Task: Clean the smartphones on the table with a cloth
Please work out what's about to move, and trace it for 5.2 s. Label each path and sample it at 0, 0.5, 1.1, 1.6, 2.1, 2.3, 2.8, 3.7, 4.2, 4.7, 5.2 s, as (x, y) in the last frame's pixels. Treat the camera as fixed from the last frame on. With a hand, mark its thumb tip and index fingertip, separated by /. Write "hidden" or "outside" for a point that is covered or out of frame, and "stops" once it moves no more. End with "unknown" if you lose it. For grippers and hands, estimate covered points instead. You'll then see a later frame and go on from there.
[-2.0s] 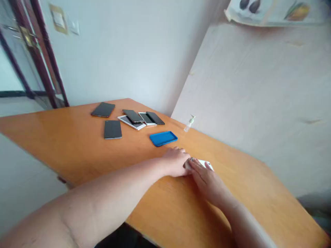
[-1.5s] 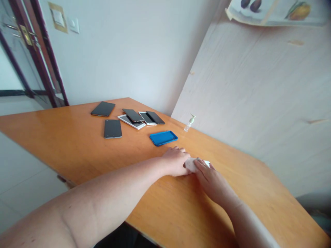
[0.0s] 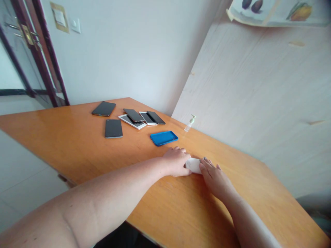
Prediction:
right hand: (201, 166)/(198, 162) (201, 165)/(197, 161) (194, 169)/(190, 161) (194, 171)/(191, 162) (194, 175)/(190, 164) (202, 175)/(198, 164) (208, 179)/(203, 166) (208, 179)/(203, 168) (209, 177)/(204, 168) (206, 178)/(201, 167) (201, 176)/(196, 163)

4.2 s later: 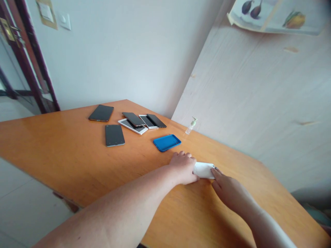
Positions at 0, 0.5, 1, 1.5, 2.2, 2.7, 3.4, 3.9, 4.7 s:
left hand: (200, 179)/(194, 167) (200, 179)/(194, 167) (200, 179)/(194, 167) (201, 178)/(194, 167) (201, 178)/(194, 167) (200, 179)/(196, 163) (203, 181)/(200, 159) (203, 181)/(200, 161) (204, 186)/(199, 164)
right hand: (216, 182)/(209, 172) (214, 183)/(206, 171) (208, 181)/(201, 168) (203, 177)/(197, 166) (205, 172)/(199, 164) (208, 170)/(202, 163) (206, 170)/(200, 163) (202, 171)/(195, 165) (211, 170)/(207, 165)

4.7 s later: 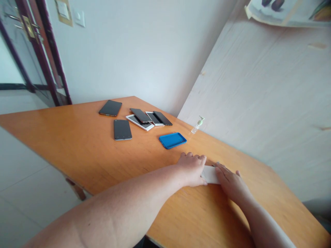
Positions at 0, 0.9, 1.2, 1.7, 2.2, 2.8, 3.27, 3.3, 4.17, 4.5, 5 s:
white smartphone: (211, 174) (209, 174) (216, 172) (214, 170) (214, 169) (209, 170) (208, 170) (208, 170) (211, 168) stops
left hand: (209, 186)/(204, 164) (209, 185)/(203, 165) (208, 178)/(203, 165) (206, 176)/(201, 163) (205, 177)/(200, 163) (206, 179)/(201, 163) (207, 178)/(201, 163) (207, 179)/(201, 163) (203, 177)/(201, 158) stops
right hand: (216, 170)/(211, 165) (214, 174)/(209, 167) (206, 178)/(199, 166) (205, 179)/(199, 168) (205, 179)/(199, 167) (212, 173)/(207, 164) (211, 173)/(206, 164) (212, 171)/(208, 164) (206, 168)/(199, 161) stops

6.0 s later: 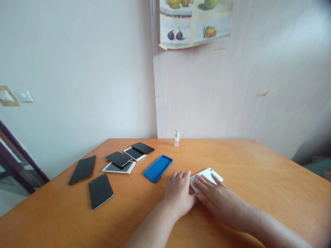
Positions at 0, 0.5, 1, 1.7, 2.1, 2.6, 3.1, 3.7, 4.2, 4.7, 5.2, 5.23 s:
left hand: (200, 194)/(192, 175) (199, 195)/(193, 183) (199, 195)/(193, 184) (201, 196)/(193, 183) (201, 197)/(194, 182) (200, 196)/(194, 182) (200, 195)/(194, 182) (199, 194)/(194, 183) (192, 191)/(192, 174) (199, 192)/(191, 172) (199, 193)/(193, 180) (198, 194)/(193, 180)
right hand: (202, 196)/(192, 184) (201, 202)/(192, 185) (201, 206)/(195, 186) (206, 191)/(207, 178) (207, 193)/(207, 178) (204, 195)/(205, 180) (203, 196)/(204, 178) (195, 203)/(189, 184) (192, 192)/(185, 177) (201, 180)/(200, 169) (202, 186)/(199, 174) (201, 188)/(197, 176)

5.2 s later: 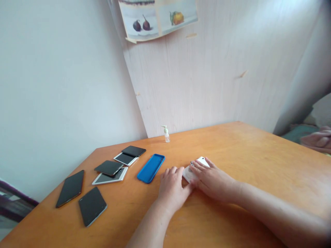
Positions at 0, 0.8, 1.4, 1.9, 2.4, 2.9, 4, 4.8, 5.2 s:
small white wiping cloth: hidden hidden hidden hidden hidden hidden (202, 171) (201, 173) (197, 183)
right hand: (194, 179)/(190, 168) (200, 178)/(199, 166) (197, 190)/(192, 173) (197, 194)/(190, 175) (195, 194)/(187, 176) (198, 195)/(188, 177) (204, 177)/(205, 174) (201, 178)/(202, 173) (203, 186)/(196, 182)

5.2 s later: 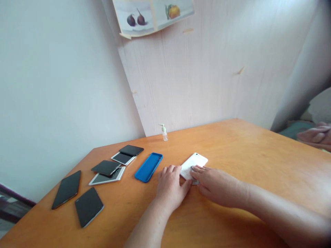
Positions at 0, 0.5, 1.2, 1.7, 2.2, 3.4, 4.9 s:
left hand: (189, 181)/(184, 172) (189, 181)/(184, 172) (189, 181)/(184, 172) (189, 181)/(184, 171) (188, 180)/(184, 171) (189, 182)/(180, 163) (190, 184)/(184, 175)
right hand: (200, 185)/(194, 181) (196, 181)/(188, 172) (194, 171)/(191, 165) (193, 169)/(190, 163) (191, 169)/(185, 162) (190, 165)/(184, 161) (194, 169)/(190, 162)

